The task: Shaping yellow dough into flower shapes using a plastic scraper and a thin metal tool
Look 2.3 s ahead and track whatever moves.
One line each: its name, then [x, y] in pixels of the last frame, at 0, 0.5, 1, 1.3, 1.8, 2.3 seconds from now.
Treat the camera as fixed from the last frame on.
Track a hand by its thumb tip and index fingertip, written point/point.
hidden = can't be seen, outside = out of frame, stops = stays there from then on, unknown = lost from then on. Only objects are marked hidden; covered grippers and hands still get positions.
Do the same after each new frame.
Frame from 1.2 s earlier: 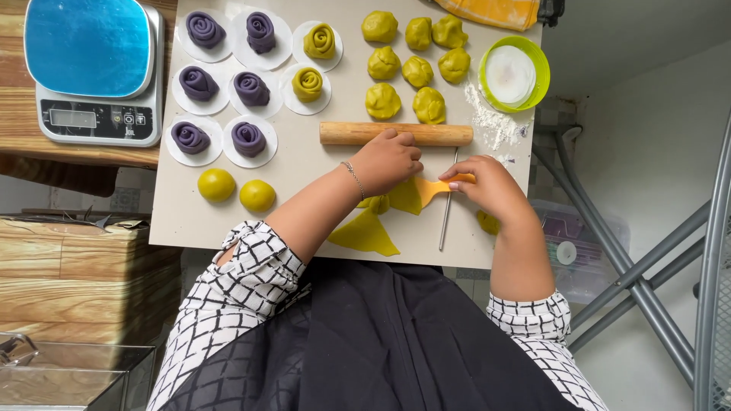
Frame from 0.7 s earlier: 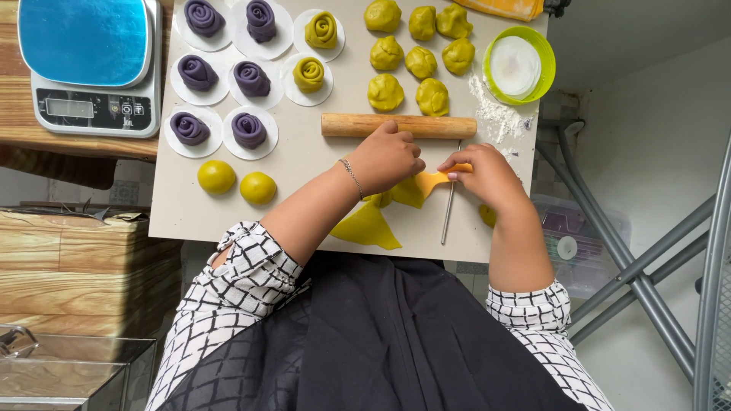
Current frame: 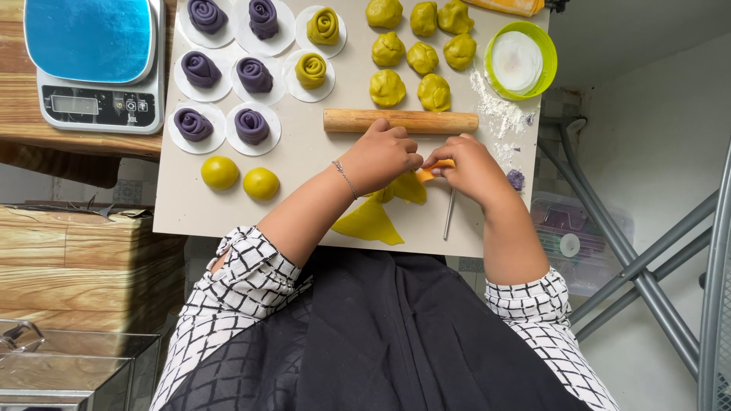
right hand: [431, 175]/[430, 169] [425, 168]/[427, 165] [436, 171]/[435, 166] [416, 193]/[421, 179] [417, 185]/[416, 186] [415, 184]/[416, 178]

